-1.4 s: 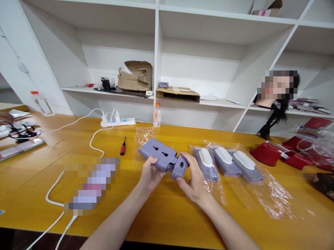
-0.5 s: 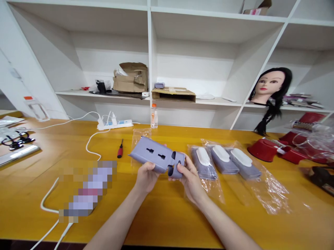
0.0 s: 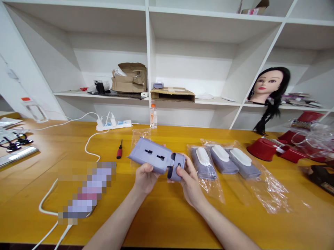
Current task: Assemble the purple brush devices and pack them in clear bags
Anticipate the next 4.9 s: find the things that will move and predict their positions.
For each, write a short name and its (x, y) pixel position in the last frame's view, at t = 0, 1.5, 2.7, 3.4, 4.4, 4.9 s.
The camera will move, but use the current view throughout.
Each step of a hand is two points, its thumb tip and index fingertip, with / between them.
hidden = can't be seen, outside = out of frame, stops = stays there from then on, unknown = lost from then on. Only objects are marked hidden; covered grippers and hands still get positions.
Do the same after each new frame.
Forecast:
purple device body: (150, 155) hidden (157, 161) (157, 159) (158, 160) (159, 161)
purple end cap: (176, 167) (177, 168) (177, 173) (170, 178) stops
right hand: (178, 166)/(179, 155) (171, 176)/(179, 155) (165, 185)/(176, 157) (179, 162)/(163, 173) (169, 186)/(167, 171) (167, 188)/(166, 175)

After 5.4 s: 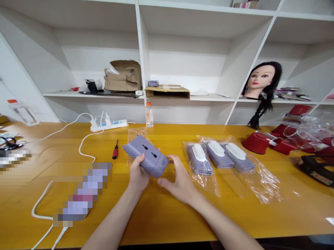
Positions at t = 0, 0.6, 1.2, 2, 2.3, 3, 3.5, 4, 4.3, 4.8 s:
purple device body: (143, 153) (154, 161) (153, 162) (147, 158) (150, 160) (147, 159) (149, 158) (119, 150) (118, 150) (140, 152)
purple end cap: (160, 166) (166, 181) (164, 182) (163, 174) (168, 176) (164, 175) (165, 173) (137, 161) (136, 159) (145, 174)
white roller: hidden hidden hidden hidden hidden hidden hidden (147, 160) (151, 155) (159, 147)
left hand: (147, 153)/(150, 145) (154, 166)/(162, 150) (152, 163)/(160, 148) (145, 158)/(153, 146) (154, 164)/(157, 151) (148, 157)/(154, 147) (154, 161)/(158, 149) (130, 146)/(123, 144) (125, 146)/(125, 143) (135, 153)/(146, 144)
right hand: (162, 179)/(166, 159) (164, 188)/(161, 174) (163, 190)/(159, 172) (152, 193)/(171, 154) (159, 187)/(169, 164) (153, 187)/(167, 162) (155, 184)/(167, 160) (164, 169)/(165, 162) (142, 164)/(144, 157) (160, 149)/(159, 139)

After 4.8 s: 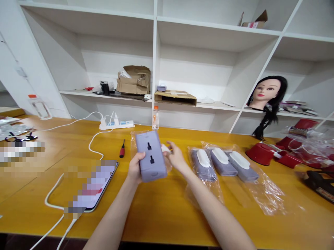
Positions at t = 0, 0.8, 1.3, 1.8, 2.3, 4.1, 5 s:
purple device body: (150, 153) (168, 178) (167, 180) (169, 181) (167, 183) (141, 147) (162, 167)
purple end cap: (154, 174) (157, 199) (155, 200) (156, 201) (154, 202) (148, 165) (164, 189)
white roller: (165, 149) (187, 155) (186, 160) (185, 163) (183, 163) (133, 130) (166, 143)
white oval brush attachment: (151, 150) (151, 150) (151, 150) (151, 150) (151, 150) hidden (177, 161)
left hand: (147, 153)/(155, 145) (162, 181)/(171, 170) (161, 182)/(170, 171) (162, 183)/(173, 171) (163, 182)/(174, 170) (136, 145)/(145, 138) (160, 157)/(168, 157)
right hand: (166, 151)/(166, 142) (189, 155)/(186, 143) (188, 159)/(183, 149) (186, 165)/(178, 154) (186, 165)/(177, 153) unknown

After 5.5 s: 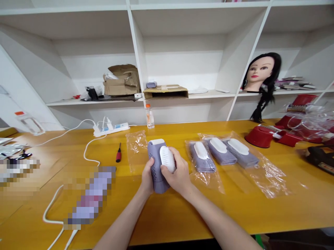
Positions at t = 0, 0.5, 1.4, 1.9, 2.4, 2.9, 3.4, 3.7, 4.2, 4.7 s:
right hand: (164, 165)/(168, 148) (165, 162)/(167, 151) (166, 162)/(166, 152) (167, 158)/(168, 150) (165, 159)/(165, 156) (167, 158)/(168, 157) (171, 155)/(168, 152) (173, 150)/(167, 154) (169, 157)/(166, 152) (168, 157)/(166, 156)

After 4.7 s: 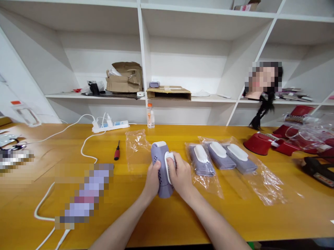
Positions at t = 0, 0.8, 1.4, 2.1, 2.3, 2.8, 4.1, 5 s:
purple device body: (160, 169) (158, 166) (162, 169) (161, 168) (162, 171) (164, 171) (155, 165) (152, 163)
purple end cap: (165, 192) (156, 185) (165, 190) (164, 191) (166, 194) (167, 196) (159, 187) (156, 186)
white roller: (160, 144) (161, 144) (162, 144) (160, 144) (162, 145) (164, 146) (154, 141) (151, 139)
white oval brush attachment: (170, 166) (171, 153) (171, 159) (171, 162) (173, 163) (173, 165) (162, 158) (160, 159)
left hand: (159, 160)/(166, 160) (153, 151)/(165, 155) (158, 154)/(169, 154) (158, 158)/(166, 158) (159, 160)/(168, 159) (161, 163)/(169, 163) (152, 154)/(158, 155) (148, 154)/(155, 155)
right hand: (170, 159)/(167, 157) (173, 159)/(169, 149) (173, 166)/(176, 156) (171, 163)/(172, 149) (171, 165)/(174, 149) (173, 164)/(171, 159) (160, 152)/(161, 149) (160, 158)/(162, 154)

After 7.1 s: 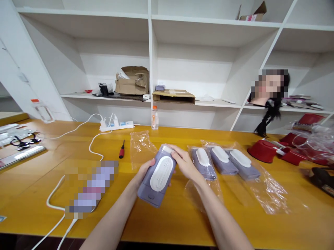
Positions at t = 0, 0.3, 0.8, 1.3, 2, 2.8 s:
purple device body: (158, 176) (159, 173) (157, 165) (140, 195) (144, 199) (145, 192)
purple end cap: (150, 196) (153, 193) (162, 181) (136, 222) (139, 225) (136, 212)
white roller: (166, 149) (167, 148) (156, 157) (144, 166) (151, 170) (155, 166)
white oval brush attachment: (161, 174) (163, 170) (157, 158) (140, 188) (146, 192) (147, 184)
translucent roller cover: (166, 149) (167, 148) (150, 145) (144, 165) (151, 168) (155, 165)
clear plastic bag: (142, 148) (142, 148) (142, 148) (142, 148) (146, 149) (164, 145)
left hand: (156, 158)/(171, 163) (158, 156)/(173, 160) (147, 158)/(161, 159) (132, 192)/(144, 188) (139, 190)/(149, 191) (142, 180)/(149, 182)
right hand: (172, 151)/(165, 145) (172, 149)/(166, 145) (179, 156)/(175, 157) unknown

